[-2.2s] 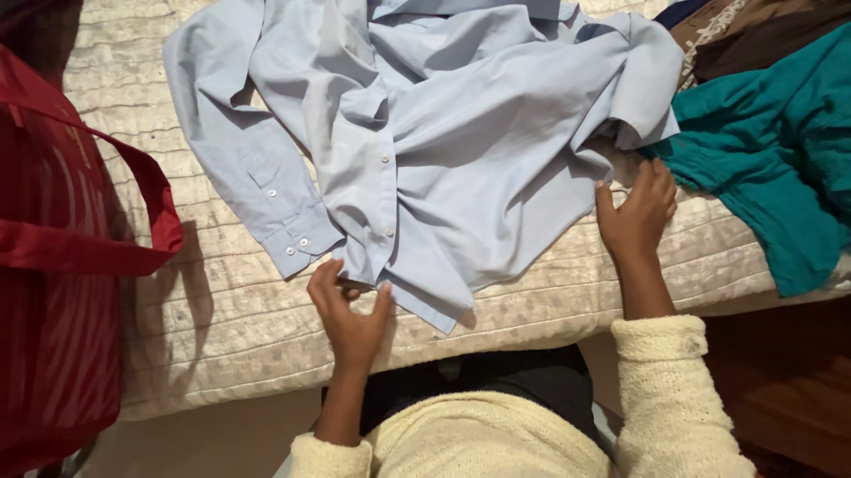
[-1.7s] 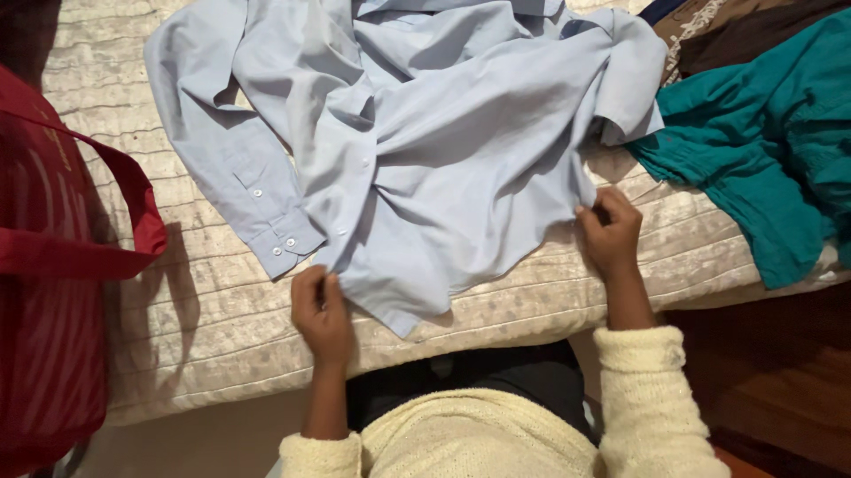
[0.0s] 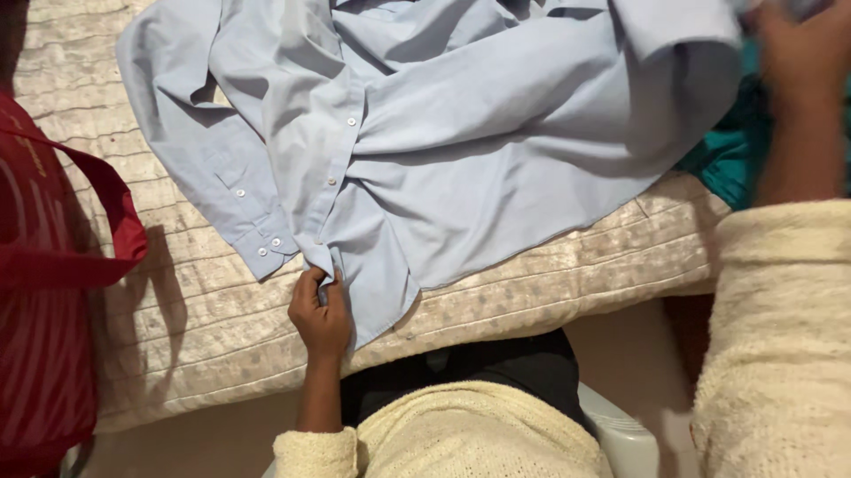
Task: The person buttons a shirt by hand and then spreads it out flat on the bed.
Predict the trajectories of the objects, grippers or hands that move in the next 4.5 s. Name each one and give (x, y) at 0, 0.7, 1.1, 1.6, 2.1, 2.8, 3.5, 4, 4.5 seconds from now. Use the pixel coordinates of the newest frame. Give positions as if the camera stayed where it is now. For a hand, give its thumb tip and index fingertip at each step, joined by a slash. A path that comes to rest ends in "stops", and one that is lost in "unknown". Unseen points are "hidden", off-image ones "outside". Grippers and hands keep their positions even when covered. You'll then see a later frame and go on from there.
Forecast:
light blue button-up shirt: (432, 100) (429, 104) (427, 101) (413, 118) (403, 124) (409, 175) (402, 184) stops
left hand: (333, 277)/(330, 274) (279, 245)/(281, 247) (451, 234)/(448, 172) (340, 286)/(324, 254) (325, 282)/(318, 277) (231, 383)/(225, 380) (407, 360)/(401, 344) (465, 374)/(462, 340) (468, 333)/(465, 313)
right hand: (738, 51)/(783, 3) (637, 117)/(673, 65) (740, 87)/(744, 75) (611, 227)/(602, 211) (553, 289)/(566, 242) (639, 335)/(628, 322) (508, 291)/(505, 261) (483, 301)/(491, 283) (480, 313)/(487, 297)

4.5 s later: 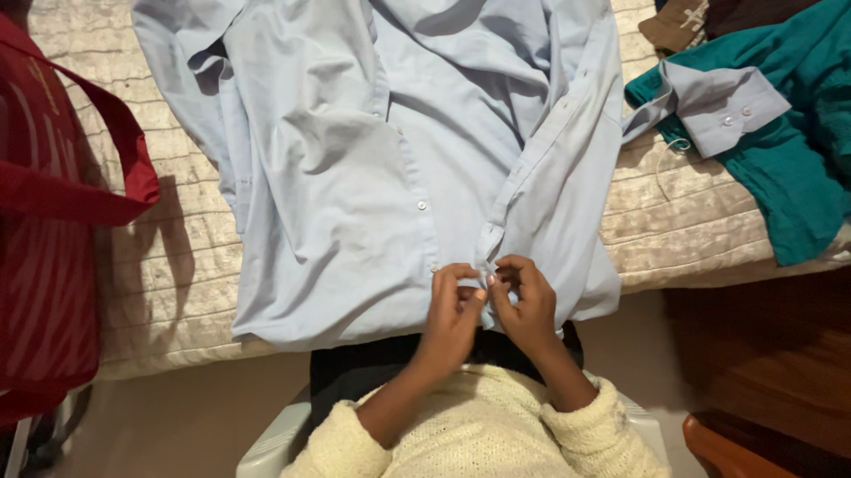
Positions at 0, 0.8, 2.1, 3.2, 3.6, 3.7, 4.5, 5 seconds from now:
left hand: (483, 292)/(480, 274) (471, 287)/(470, 274) (440, 271)/(435, 260) (446, 266)/(447, 259) stops
right hand: (494, 277)/(503, 262) (462, 332)/(461, 323) (461, 263)/(456, 251) (463, 267)/(457, 261) (459, 270)/(455, 262) (456, 272)/(453, 262) stops

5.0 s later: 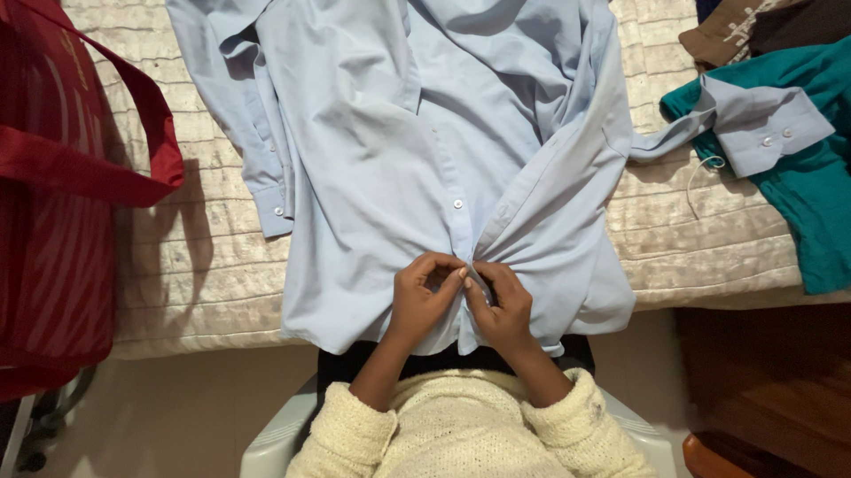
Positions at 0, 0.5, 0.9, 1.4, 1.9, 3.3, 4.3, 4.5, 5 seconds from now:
left hand: (462, 271)/(461, 266) (462, 272)/(461, 266) (467, 273)/(462, 269) (462, 274)/(460, 272) (460, 276)/(458, 269) (461, 281)/(447, 276) (471, 291)/(465, 285) (470, 294)/(468, 284) (473, 294)/(473, 279)
right hand: (469, 278)/(474, 267) (472, 279)/(472, 269) (468, 285)/(471, 276) (466, 280)/(470, 276) (469, 285)/(472, 273) (471, 285)/(471, 278) (476, 234)/(511, 220) (476, 238)/(513, 220) (470, 250)/(511, 222)

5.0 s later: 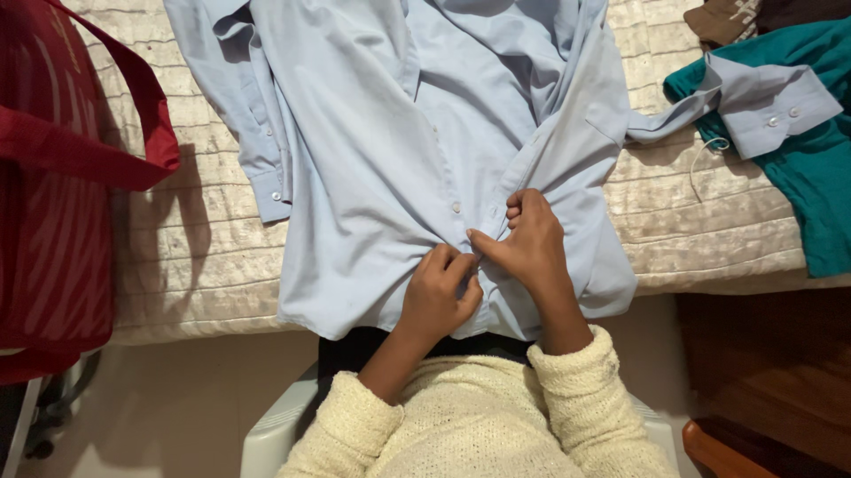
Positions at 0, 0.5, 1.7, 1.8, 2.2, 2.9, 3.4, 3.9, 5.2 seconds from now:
left hand: (473, 279)/(474, 264) (472, 284)/(473, 270) (471, 285)/(473, 272) (471, 285)/(473, 271) (475, 283)/(475, 273) (467, 225)/(458, 208) (458, 217)/(453, 203) (459, 217)/(456, 210) (465, 211)/(462, 204)
right hand: (470, 235)/(513, 206) (483, 229)/(510, 207) (487, 232)/(504, 209) (492, 229)/(503, 211) (499, 217)/(500, 194) (491, 221)/(501, 192) (475, 222)/(470, 211) (484, 212)/(491, 198) (480, 217)/(489, 204)

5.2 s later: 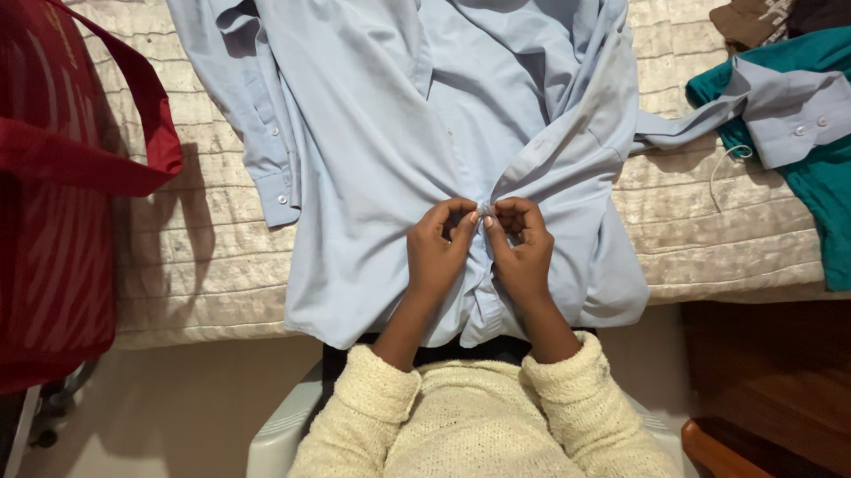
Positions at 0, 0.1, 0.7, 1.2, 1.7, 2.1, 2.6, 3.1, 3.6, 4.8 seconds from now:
left hand: (474, 214)/(470, 206) (474, 214)/(470, 206) (475, 214)/(473, 208) (475, 215)/(475, 207) (482, 221)/(477, 208) (474, 215)/(469, 215) (472, 217)/(467, 218) (472, 215)/(464, 216) (474, 216)/(462, 217) (466, 218)/(457, 219)

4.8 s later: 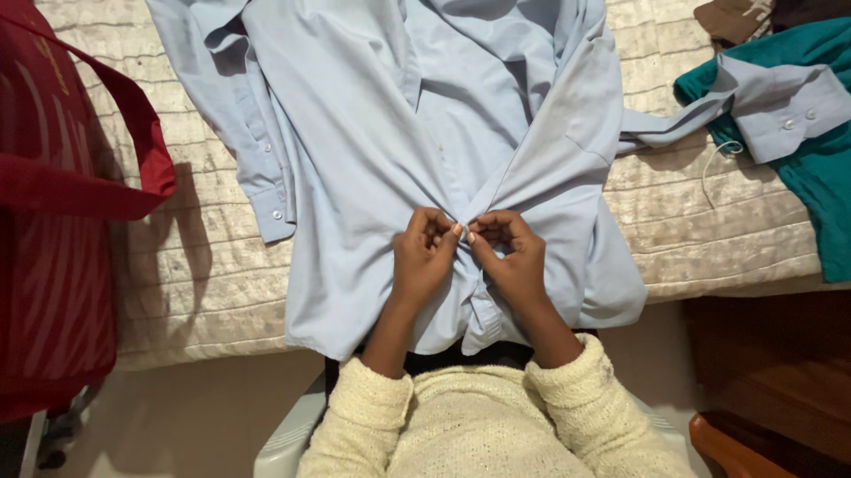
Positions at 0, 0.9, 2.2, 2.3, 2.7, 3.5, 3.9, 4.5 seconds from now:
left hand: (457, 227)/(448, 228) (458, 390)/(451, 374) (418, 438)/(412, 426) (418, 436)/(413, 425) (418, 427)/(420, 412) (441, 393)/(438, 366) (470, 229)/(462, 221) (462, 229)/(451, 221)

